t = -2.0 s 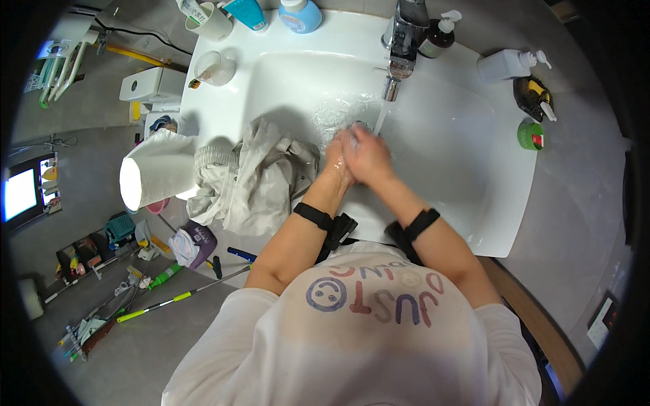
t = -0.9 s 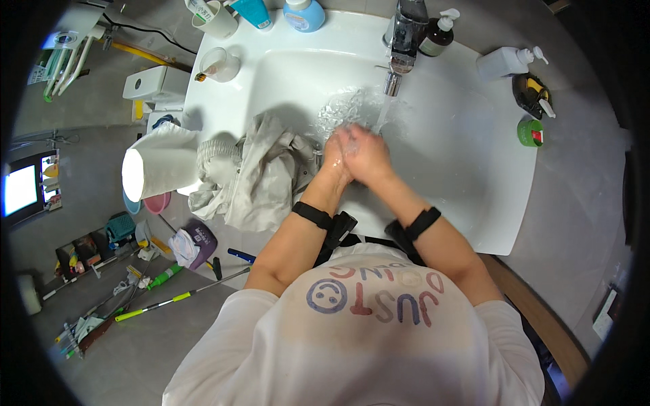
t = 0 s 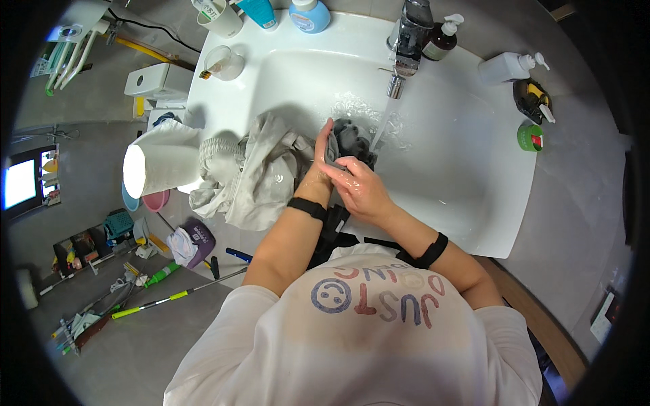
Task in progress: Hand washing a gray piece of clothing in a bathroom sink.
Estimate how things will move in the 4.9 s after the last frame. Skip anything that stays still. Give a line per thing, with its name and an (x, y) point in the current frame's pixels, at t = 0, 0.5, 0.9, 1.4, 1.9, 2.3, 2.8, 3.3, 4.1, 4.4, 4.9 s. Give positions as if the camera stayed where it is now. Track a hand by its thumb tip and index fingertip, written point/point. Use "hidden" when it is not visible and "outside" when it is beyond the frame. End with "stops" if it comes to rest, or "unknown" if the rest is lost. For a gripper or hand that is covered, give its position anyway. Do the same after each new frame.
dark gray underwear: (350, 145) (379, 151) (356, 143) (344, 138) (371, 140) (366, 142) (355, 137) (373, 156) (348, 144) (352, 149) (356, 146)
left hand: (333, 122)/(355, 125) (342, 137)/(337, 139) (339, 118)/(349, 124) (335, 129)/(347, 132) (301, 120)/(305, 117) (351, 125)/(331, 114) (348, 115)/(361, 125) (343, 133)/(344, 130) (321, 117)/(351, 122) (339, 131)/(356, 130) (341, 136)/(323, 127)
right hand: (339, 179)/(324, 165) (391, 126)/(407, 122) (361, 144)/(354, 132) (334, 140)/(338, 138) (399, 142)/(406, 122) (382, 142)/(381, 131) (346, 162)/(347, 144) (386, 129)/(384, 136) (347, 185)/(331, 170) (344, 133)/(352, 129) (373, 159)/(377, 139)

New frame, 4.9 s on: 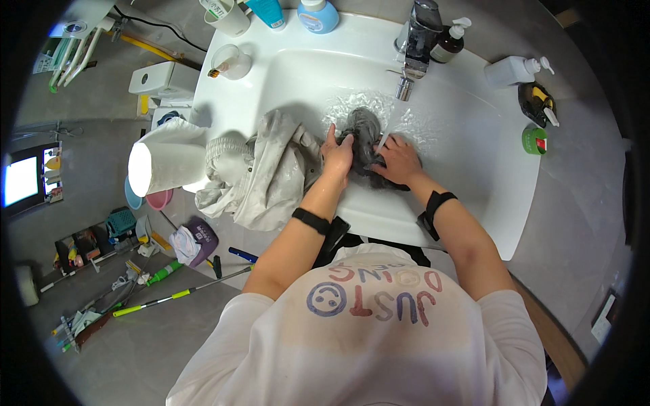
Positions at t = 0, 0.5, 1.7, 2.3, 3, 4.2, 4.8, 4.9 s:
left hand: (353, 136)/(334, 127) (346, 122)/(368, 125) (352, 123)/(369, 129) (350, 136)/(336, 137) (346, 133)/(366, 133) (352, 127)/(374, 128) (358, 137)/(359, 139) (354, 142)/(345, 140)
right hand: (382, 160)/(387, 141) (348, 171)/(345, 157) (353, 165)/(349, 148) (386, 151)/(390, 133) (346, 169)/(347, 157) (358, 178)/(352, 168) (403, 130)/(409, 127) (406, 130)/(421, 122)

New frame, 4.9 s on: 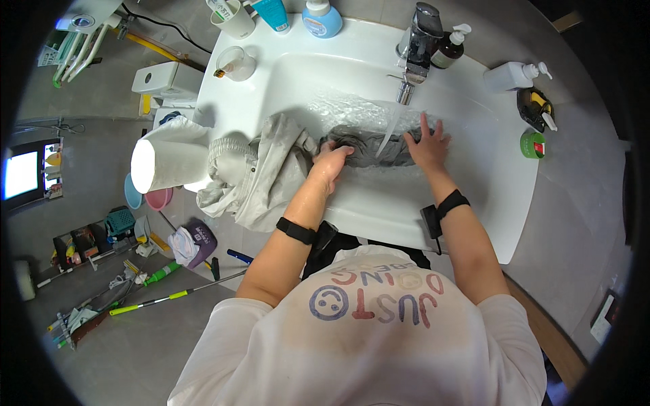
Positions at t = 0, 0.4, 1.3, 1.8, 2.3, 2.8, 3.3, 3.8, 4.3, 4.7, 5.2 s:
dark gray underwear: (374, 147) (371, 154) (378, 144) (384, 128) (401, 136) (398, 132) (383, 117) (405, 141) (438, 133) (405, 135) (375, 137)
left hand: (351, 146)/(342, 144) (356, 149)/(340, 135) (347, 144)/(347, 135) (328, 92)/(329, 95) (370, 135)/(360, 122) (332, 79)/(333, 85) (258, 53)/(262, 57) (298, 113)/(286, 95) (411, 136)/(399, 70) (413, 134)/(403, 98) (352, 129)/(343, 122)
right hand: (403, 134)/(417, 126) (400, 132)/(408, 115) (410, 153)/(413, 140) (444, 124)/(443, 122) (440, 119)/(438, 112) (471, 166)/(475, 148) (495, 130)/(488, 120) (500, 151)/(499, 138) (506, 150)/(504, 137) (400, 179)/(420, 121) (396, 154)/(403, 131)

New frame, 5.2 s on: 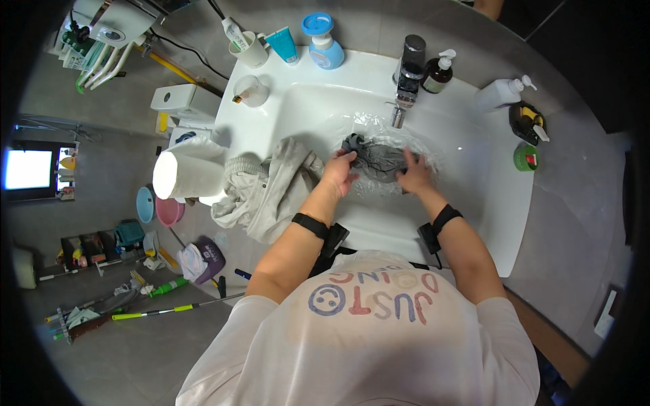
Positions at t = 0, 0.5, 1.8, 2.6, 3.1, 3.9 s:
dark gray underwear: (378, 160) (374, 168) (366, 164) (364, 164) (367, 150) (371, 175)
left hand: (356, 153)/(348, 147) (371, 149)/(346, 150) (354, 157)/(337, 157) (362, 151)/(375, 151) (349, 156)/(341, 155) (369, 148)/(385, 159)
right hand: (398, 176)/(404, 155) (390, 178)/(388, 166) (391, 186)/(389, 166) (355, 169)/(357, 160) (398, 174)/(406, 156) (393, 207)/(385, 192)

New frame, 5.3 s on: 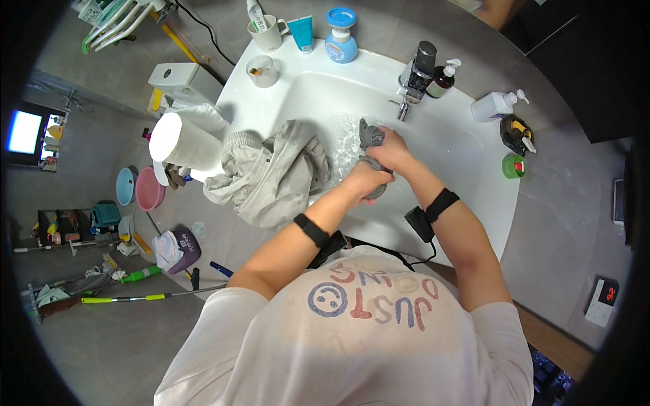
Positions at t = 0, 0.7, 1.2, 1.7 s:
dark gray underwear: (373, 157) (379, 145) (367, 160) (393, 149)
left hand: (395, 176)/(386, 173) (370, 147)/(386, 159) (388, 169)/(379, 166) (400, 154)/(402, 169)
right hand: (367, 151)/(377, 132) (412, 123)/(384, 112) (361, 148)/(363, 134) (433, 107)/(387, 106)

